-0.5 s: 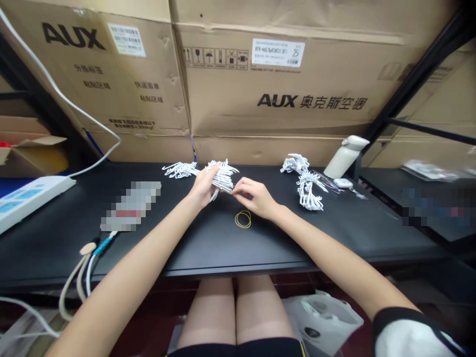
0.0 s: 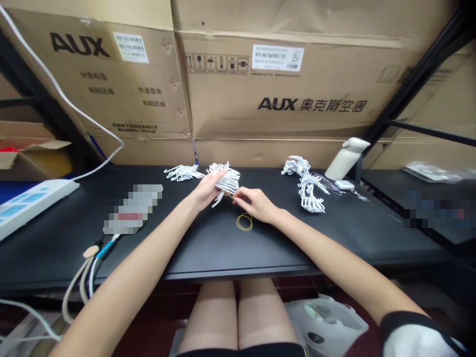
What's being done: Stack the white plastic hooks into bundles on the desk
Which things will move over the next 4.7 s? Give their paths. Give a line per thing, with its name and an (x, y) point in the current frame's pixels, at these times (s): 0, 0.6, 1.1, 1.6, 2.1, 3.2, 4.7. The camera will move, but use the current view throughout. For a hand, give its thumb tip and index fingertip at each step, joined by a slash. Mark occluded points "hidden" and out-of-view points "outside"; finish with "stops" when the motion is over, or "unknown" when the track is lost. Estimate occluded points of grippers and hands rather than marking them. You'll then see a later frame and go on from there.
bundle of white plastic hooks: (228, 183) (229, 183) (235, 182) (237, 181) (234, 190) (228, 193) (218, 186)
yellow rubber band: (229, 195) (232, 194) hidden hidden hidden hidden (246, 177)
left hand: (230, 171)/(230, 177) (230, 176)/(232, 177) (231, 173)/(232, 178) (237, 180)/(221, 180) (241, 182)/(241, 186) (241, 192)/(244, 189) (222, 173)/(222, 176)
right hand: (236, 201)/(234, 202) (237, 198)/(235, 200) (237, 189)/(241, 193) (243, 184)/(247, 187) (244, 187)/(245, 189) (239, 193)/(239, 189) (253, 172)/(255, 175)

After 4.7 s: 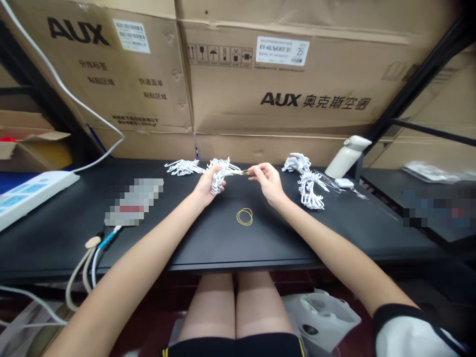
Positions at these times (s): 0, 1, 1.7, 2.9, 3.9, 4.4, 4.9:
bundle of white plastic hooks: (219, 180) (204, 177) (210, 179) (229, 186) (230, 189) (234, 185) (262, 162)
yellow rubber band: (247, 173) (264, 176) (240, 218) (244, 217) stops
left hand: (223, 168)/(222, 171) (204, 163)/(205, 167) (212, 165)/(212, 168) (240, 179)/(239, 178) (240, 183)/(241, 183) (238, 177)/(240, 181) (234, 176)/(233, 178)
right hand: (254, 167)/(255, 171) (267, 166)/(269, 169) (244, 213)/(245, 213) (238, 193)/(238, 191) (236, 191)/(240, 193) (239, 185)/(242, 189) (265, 165)/(268, 169)

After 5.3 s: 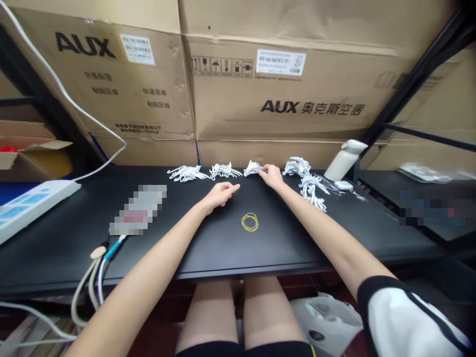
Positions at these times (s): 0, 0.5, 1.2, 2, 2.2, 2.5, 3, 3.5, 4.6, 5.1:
bundle of white plastic hooks: (298, 167) (294, 166) (292, 169) (263, 161) (247, 177) (249, 185) (249, 180) (240, 184) (239, 197) (241, 198)
left hand: (241, 185)/(233, 194) (242, 187)/(235, 196) (241, 189)/(236, 195) (244, 191)/(235, 177) (244, 189)/(237, 171) (242, 186)/(240, 177) (244, 183)/(241, 172) (238, 171)/(243, 173) (242, 179)/(246, 187) (243, 178)/(248, 190)
right hand: (259, 172)/(260, 174) (292, 160)/(298, 151) (293, 165)/(294, 161) (271, 156)/(274, 152) (254, 175)/(256, 171) (251, 185)/(250, 182) (247, 185)/(246, 190) (247, 184)/(240, 194) (246, 192)/(247, 193) (250, 184)/(253, 182)

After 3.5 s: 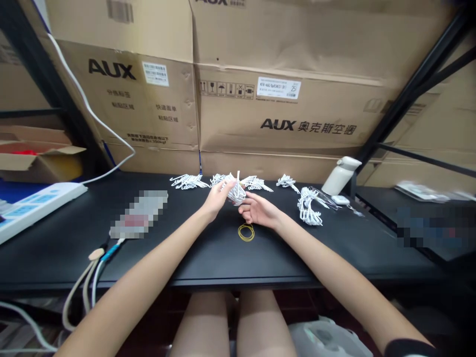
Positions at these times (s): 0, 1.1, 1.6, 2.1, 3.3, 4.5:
bundle of white plastic hooks: (237, 192) (235, 205) (237, 206) (238, 206) (240, 195) (242, 195)
left hand: (238, 181)/(242, 183) (241, 189)/(244, 197) (242, 188)/(246, 200) unknown
right hand: (245, 194)/(239, 203) (244, 201)/(245, 202) (248, 194)/(251, 192) (247, 193)/(246, 194) (247, 199)/(245, 200) (248, 196)/(249, 199)

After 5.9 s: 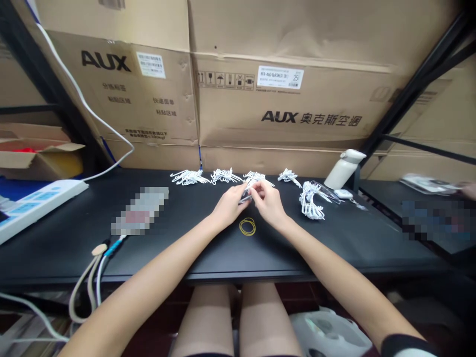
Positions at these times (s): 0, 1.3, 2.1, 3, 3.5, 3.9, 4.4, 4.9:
left hand: (250, 201)/(251, 184) (249, 202)/(250, 184) (243, 204)/(243, 194) (241, 204)/(239, 197) (243, 207)/(243, 203) (240, 207)/(243, 200) (239, 201)/(244, 194) (241, 202)/(249, 186)
right hand: (251, 189)/(252, 192) (257, 181)/(262, 182) (247, 192)/(253, 192) (252, 184)/(253, 189) (253, 184)/(256, 189) (254, 183)/(257, 188) (253, 187)/(255, 191) (256, 182)/(259, 187)

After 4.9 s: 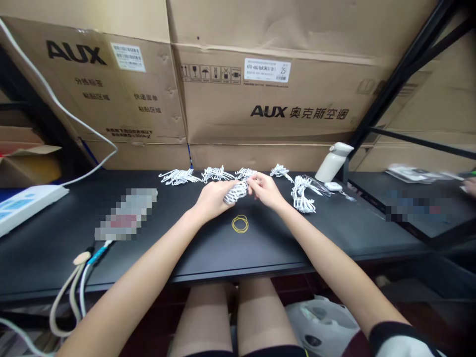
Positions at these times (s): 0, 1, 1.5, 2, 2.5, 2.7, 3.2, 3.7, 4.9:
bundle of white plastic hooks: (236, 192) (226, 197) (226, 199) (228, 198) (228, 199) (229, 200) (230, 199) (229, 200) (223, 194)
left hand: (232, 200)/(240, 184) (235, 190)/(239, 196) (237, 193)/(239, 197) (236, 191)/(240, 194) (237, 191)/(240, 193) (238, 192)/(242, 194) (239, 205)/(242, 200) (237, 206)/(243, 198) (234, 192)/(237, 185)
right hand: (246, 179)/(249, 184) (243, 187)/(243, 190) (239, 185)/(243, 191) (242, 183)/(243, 182) (241, 183)/(241, 182) (241, 183)/(241, 184) (243, 183)/(242, 184) (241, 184)/(239, 185) (237, 189)/(238, 192)

